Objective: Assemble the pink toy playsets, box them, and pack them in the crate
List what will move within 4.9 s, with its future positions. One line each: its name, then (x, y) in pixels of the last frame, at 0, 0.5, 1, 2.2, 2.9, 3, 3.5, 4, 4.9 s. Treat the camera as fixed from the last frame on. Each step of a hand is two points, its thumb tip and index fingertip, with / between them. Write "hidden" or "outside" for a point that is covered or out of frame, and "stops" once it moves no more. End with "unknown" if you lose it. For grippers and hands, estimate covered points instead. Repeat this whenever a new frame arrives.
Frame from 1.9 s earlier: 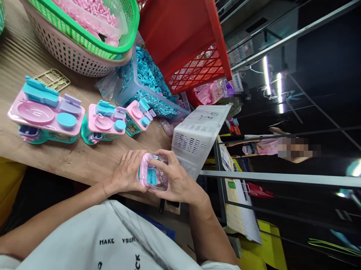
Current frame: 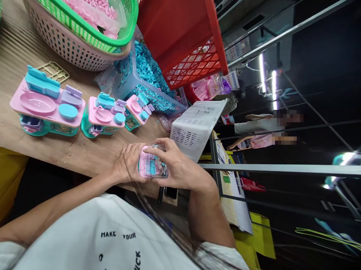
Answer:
pink and teal toy kitchen playset: (148, 163) (148, 163) (148, 163) (158, 135) stops
clear plastic cover: (156, 163) (154, 164) (153, 163) (168, 132) stops
pink and teal toy kitchen playset: (138, 112) (138, 112) (138, 112) (138, 112) (145, 112) (144, 111) (144, 146) (145, 154) (151, 169)
clear plastic cover: hidden hidden hidden (233, 199) (233, 199) (227, 205) (226, 216) (267, 245) (175, 163)
left hand: (150, 177)/(149, 148) (148, 177)/(148, 148) (145, 177)/(147, 146) (155, 138)/(159, 123) (159, 115)/(158, 94) (158, 109)/(154, 91) (165, 135)/(147, 119) (145, 172)/(146, 133) (155, 187)/(150, 150)
right hand: (153, 177)/(142, 151) (151, 176)/(142, 152) (150, 177)/(140, 150) (173, 172)/(180, 164) (162, 182)/(156, 180) (163, 183)/(160, 183) (148, 198)/(166, 167) (154, 210)/(170, 170) (150, 183)/(158, 153)

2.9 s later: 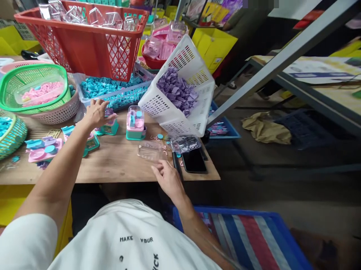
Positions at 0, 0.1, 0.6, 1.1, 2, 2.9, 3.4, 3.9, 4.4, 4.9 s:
pink and teal toy kitchen playset: (107, 122) (107, 121) (118, 144) (123, 150) (130, 158) stops
clear plastic cover: (151, 151) (152, 154) (152, 163) (110, 166) (82, 147) (75, 153) (81, 153) (86, 152) stops
left hand: (116, 117)/(110, 104) (113, 114)/(106, 105) (120, 128)/(108, 126) (129, 163)/(116, 134) (141, 172)/(126, 144) (139, 169)/(127, 146) (140, 171)/(127, 146) stops
right hand: (152, 165)/(153, 166) (152, 165)/(156, 167) (149, 185)/(149, 150) (142, 191)/(139, 151) (130, 170)/(113, 144) (127, 167)/(104, 153) (130, 171)/(109, 149) (133, 172)/(114, 149) stops

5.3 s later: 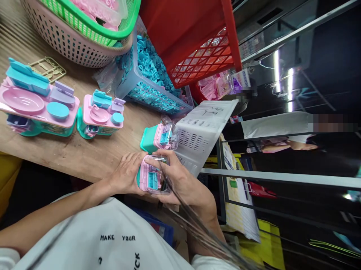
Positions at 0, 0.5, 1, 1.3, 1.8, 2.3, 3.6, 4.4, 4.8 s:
clear plastic cover: (158, 175) (160, 178) (160, 177) (160, 176) (158, 176) (161, 180) (161, 178) (162, 177) (187, 185)
left hand: (148, 190)/(151, 156) (149, 189)/(151, 157) (148, 191)/(151, 158) (150, 196)/(152, 156) (147, 194)/(151, 157) (151, 196)/(153, 159) (149, 194)/(153, 158) (153, 197)/(155, 158) (151, 201)/(153, 152)
right hand: (151, 194)/(145, 160) (151, 193)/(152, 164) (153, 194)/(145, 161) (150, 197)/(148, 161) (151, 194)/(141, 160) (150, 197)/(152, 164) (152, 195)/(151, 160) (152, 195)/(156, 161) (178, 212)/(189, 160)

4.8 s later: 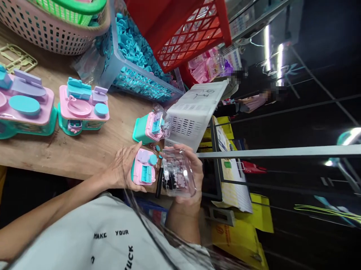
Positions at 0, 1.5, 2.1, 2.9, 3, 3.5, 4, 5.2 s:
pink and teal toy kitchen playset: (144, 167) (156, 169) (156, 167) (150, 166) (149, 166) (147, 167) stops
clear plastic cover: (178, 172) (176, 181) (171, 178) (207, 188) (198, 184) (159, 168) (157, 165) (154, 166)
left hand: (146, 192)/(144, 143) (157, 153)/(155, 151) (166, 155)/(156, 151) (144, 192)/(156, 143) (146, 189)/(156, 144) (143, 183)/(151, 146) (143, 177)/(150, 149) (144, 181)/(150, 149)
right hand: (171, 200)/(180, 147) (165, 190)/(196, 175) (158, 187)/(185, 169) (213, 223)/(229, 174) unknown

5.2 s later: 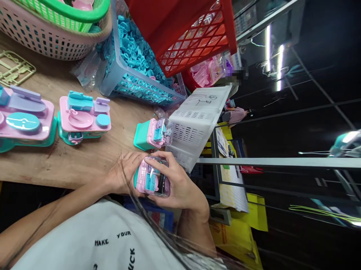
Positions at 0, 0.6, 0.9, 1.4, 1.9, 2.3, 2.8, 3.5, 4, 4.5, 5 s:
pink and teal toy kitchen playset: (147, 177) (147, 173) (139, 157) (135, 103) stops
clear plastic cover: (157, 178) (157, 176) (147, 157) (144, 96) stops
pink and teal toy kitchen playset: (85, 118) (85, 118) (85, 118) (85, 118) (104, 127) (125, 146) (142, 153) (142, 153) (136, 159) (129, 171) (140, 170)
clear plastic cover: (176, 166) (176, 166) (176, 166) (176, 166) (181, 144) (165, 156) (160, 153) (120, 166) (122, 162) (132, 176) (144, 166)
clear plastic cover: hidden hidden hidden hidden hidden hidden (181, 163) (170, 168) stops
left hand: (145, 191)/(152, 159) (145, 191)/(151, 156) (136, 173)/(136, 140) (136, 142)/(145, 123) (127, 117)/(113, 101) (145, 135)/(136, 124) (178, 183)/(207, 169) (135, 193)/(150, 176) (117, 168)/(116, 128) (122, 192)/(132, 136) (144, 186)/(136, 142)
right hand: (149, 192)/(144, 160) (147, 187)/(154, 161) (138, 175)/(164, 158) (136, 152)/(141, 137) (220, 156)/(218, 149) (188, 173)/(191, 168) (206, 178)/(201, 172) (140, 193)/(151, 175) (136, 192)/(146, 165) (141, 212)/(145, 174) (138, 191)/(152, 160)

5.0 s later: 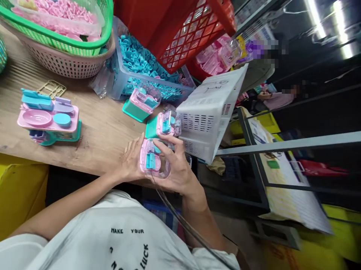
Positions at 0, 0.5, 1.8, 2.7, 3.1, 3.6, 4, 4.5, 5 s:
pink and teal toy kitchen playset: (150, 157) (151, 157) (150, 163) (150, 166) (152, 167) (151, 167) (151, 165) (161, 158) (153, 146)
clear plastic cover: (157, 159) (157, 157) (158, 164) (160, 168) (164, 168) (162, 168) (160, 165) (158, 155) (145, 133)
left hand: (156, 173)/(144, 133) (157, 177)/(145, 135) (145, 160)/(148, 143) (148, 184)/(147, 144) (151, 178)/(152, 148) (150, 179)/(152, 147) (150, 178)/(150, 145) (151, 173)/(152, 138) (148, 161)/(146, 131)
right hand: (147, 172)/(153, 139) (144, 171)/(151, 138) (147, 178)/(156, 145) (149, 182)/(156, 150) (153, 183)/(155, 151) (153, 183)/(149, 149) (151, 180)/(147, 145) (154, 177)/(156, 139) (161, 162)/(176, 138)

